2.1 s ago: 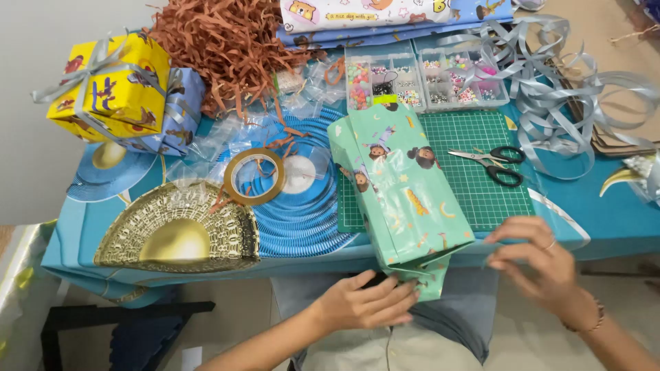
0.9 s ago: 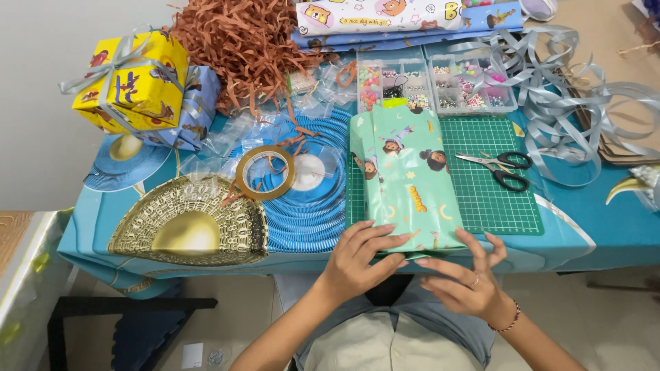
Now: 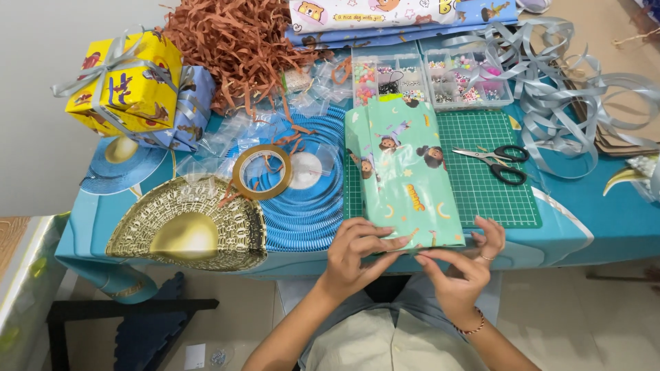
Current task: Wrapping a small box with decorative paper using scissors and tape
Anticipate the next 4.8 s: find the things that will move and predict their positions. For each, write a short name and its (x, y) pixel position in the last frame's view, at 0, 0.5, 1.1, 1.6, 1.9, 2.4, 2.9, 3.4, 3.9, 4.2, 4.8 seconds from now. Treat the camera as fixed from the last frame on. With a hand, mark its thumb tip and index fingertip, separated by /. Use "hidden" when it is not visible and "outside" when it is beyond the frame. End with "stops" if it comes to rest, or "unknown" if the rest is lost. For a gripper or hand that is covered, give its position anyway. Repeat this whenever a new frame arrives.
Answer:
left hand: (402, 249)/(388, 243) (403, 246)/(389, 242) (403, 246)/(388, 241) (404, 245)/(391, 240) (401, 245)/(390, 240) (401, 242)/(389, 242) (401, 244)/(390, 246) (404, 245)/(390, 248) (404, 245)/(388, 246) (403, 244)/(390, 243) (352, 220)/(349, 175)
right hand: (420, 253)/(426, 252) (421, 244)/(424, 245) (418, 248)/(429, 257) (418, 253)/(431, 251) (410, 255)/(426, 252) (417, 242)/(427, 242) (419, 236)/(425, 242) (424, 241)/(474, 222) (419, 234)/(443, 181) (428, 236)/(458, 168) (466, 212)/(452, 170)

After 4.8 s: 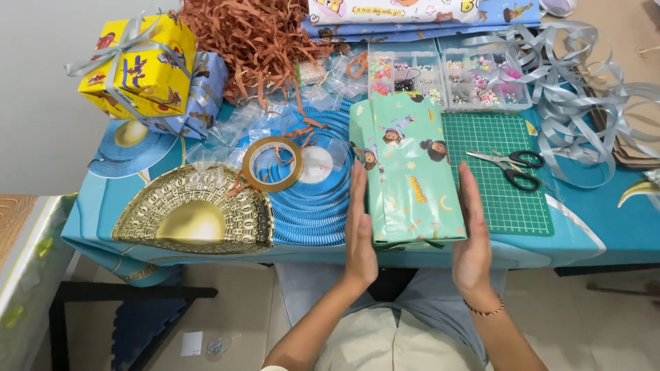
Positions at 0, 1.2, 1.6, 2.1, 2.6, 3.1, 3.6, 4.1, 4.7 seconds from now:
box in mint green cartoon wrapping paper: (409, 172) (413, 191) (412, 188) (421, 213) (418, 207) (423, 200) (424, 196) (424, 190) (425, 189)
left hand: (364, 215)/(361, 169) (355, 244)/(314, 217) (347, 227)/(333, 211) (366, 262)/(360, 241) (385, 284)/(371, 297) (368, 228)/(386, 219) (408, 231)/(411, 206) (411, 213)/(409, 200) (415, 229)/(408, 186)
right hand: (481, 214)/(467, 170) (441, 228)/(440, 162) (438, 243)/(430, 162) (465, 252)/(438, 175) (478, 224)/(419, 164) (442, 247)/(422, 205) (437, 241)/(421, 203) (425, 221)/(421, 194) (420, 230)/(422, 194)

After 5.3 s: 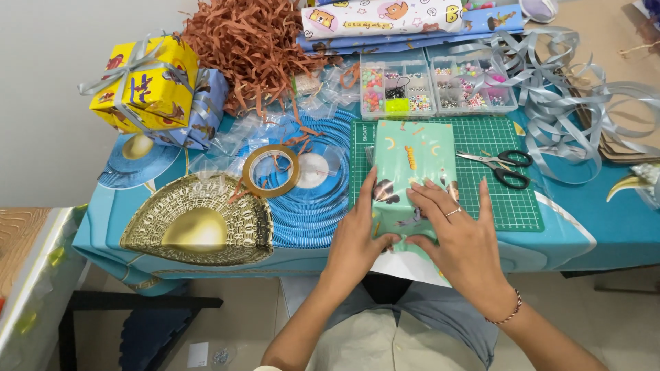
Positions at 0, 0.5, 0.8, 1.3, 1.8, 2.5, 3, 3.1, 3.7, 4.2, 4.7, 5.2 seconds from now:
box in mint green cartoon wrapping paper: (415, 189) (417, 188) (414, 192) (412, 192) (411, 193) (412, 193) (409, 193) (409, 194) (431, 192) (421, 196) (402, 200) (403, 199)
left hand: (402, 242)/(372, 166) (396, 230)/(368, 194) (382, 250)/(371, 217) (383, 266)/(357, 268) (376, 254)/(367, 262) (377, 255)/(361, 271) (379, 264)/(353, 286) (380, 267)/(351, 296) (387, 266)/(395, 301) (419, 249)/(403, 261) (372, 279)/(358, 301) (390, 261)/(379, 273)
right hand: (409, 239)/(410, 193) (400, 220)/(394, 189) (407, 222)/(403, 191) (405, 225)/(400, 194) (405, 227)/(400, 193) (406, 226)/(401, 193) (406, 229)/(401, 196) (406, 229)/(401, 196) (458, 219)/(459, 184) (446, 224)/(446, 190) (417, 246)/(398, 207) (403, 238)/(398, 209)

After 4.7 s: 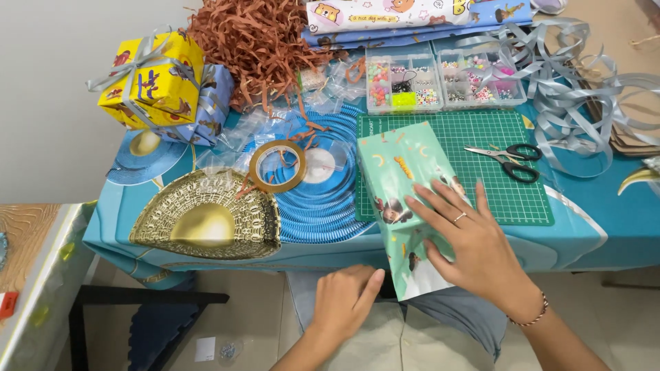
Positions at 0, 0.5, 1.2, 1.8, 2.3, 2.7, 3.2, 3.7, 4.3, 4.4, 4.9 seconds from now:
box in mint green cartoon wrapping paper: (410, 194) (411, 192) (413, 198) (415, 199) (425, 197) (422, 183) (426, 178) (424, 178) (428, 178) (425, 179) (422, 176)
left hand: (380, 273)/(366, 295) (398, 255)/(386, 267) (391, 259)/(397, 257) (397, 252)/(411, 264) (406, 245)/(418, 258) (406, 241)/(415, 252) (400, 213)/(416, 193) (396, 204)/(412, 191) (429, 197)/(417, 201) (452, 204)/(457, 177) (456, 185)/(456, 184)
right hand: (426, 240)/(407, 200) (411, 232)/(407, 203) (427, 232)/(419, 210) (427, 236)/(420, 208) (431, 302)/(442, 275) (421, 264)/(430, 242) (430, 260)/(430, 244) (416, 255)/(412, 273) (486, 187)/(498, 158) (474, 182)/(481, 153) (466, 184)/(483, 164)

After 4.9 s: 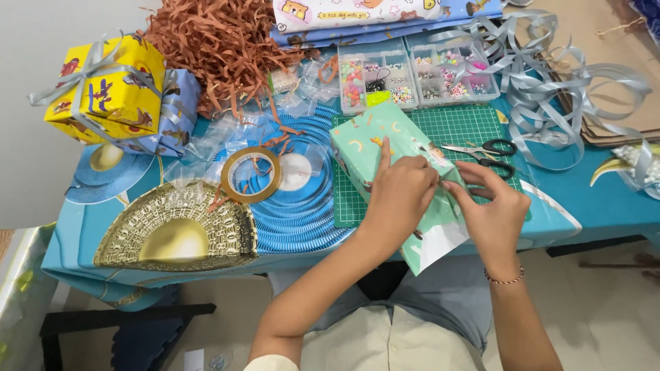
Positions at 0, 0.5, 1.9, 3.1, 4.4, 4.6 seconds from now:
left hand: (433, 185)/(432, 184) (438, 187)/(455, 170) (440, 189)/(451, 172) (439, 187)/(446, 179) (435, 196)/(451, 175) (428, 190)/(450, 175)
right hand: (442, 184)/(458, 163) (452, 179)/(457, 178) (458, 202)/(463, 201) (451, 218)/(446, 203) (451, 205)/(465, 186) (448, 202)/(458, 188)

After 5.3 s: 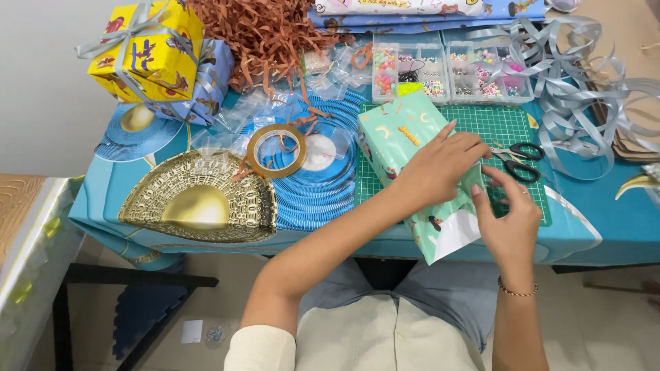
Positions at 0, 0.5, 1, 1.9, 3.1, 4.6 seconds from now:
box in mint green cartoon wrapping paper: (421, 168) (421, 168) (421, 166) (420, 165) (400, 174) (396, 165)
left hand: (453, 177)/(485, 159) (457, 173)/(479, 163) (456, 176)/(484, 159) (463, 174)/(464, 187) (430, 187)/(423, 204) (431, 175)/(419, 153)
right hand: (476, 189)/(480, 171) (472, 189)/(483, 173) (469, 196)/(470, 187) (468, 225)/(467, 207) (453, 190)/(435, 164) (456, 184)/(452, 214)

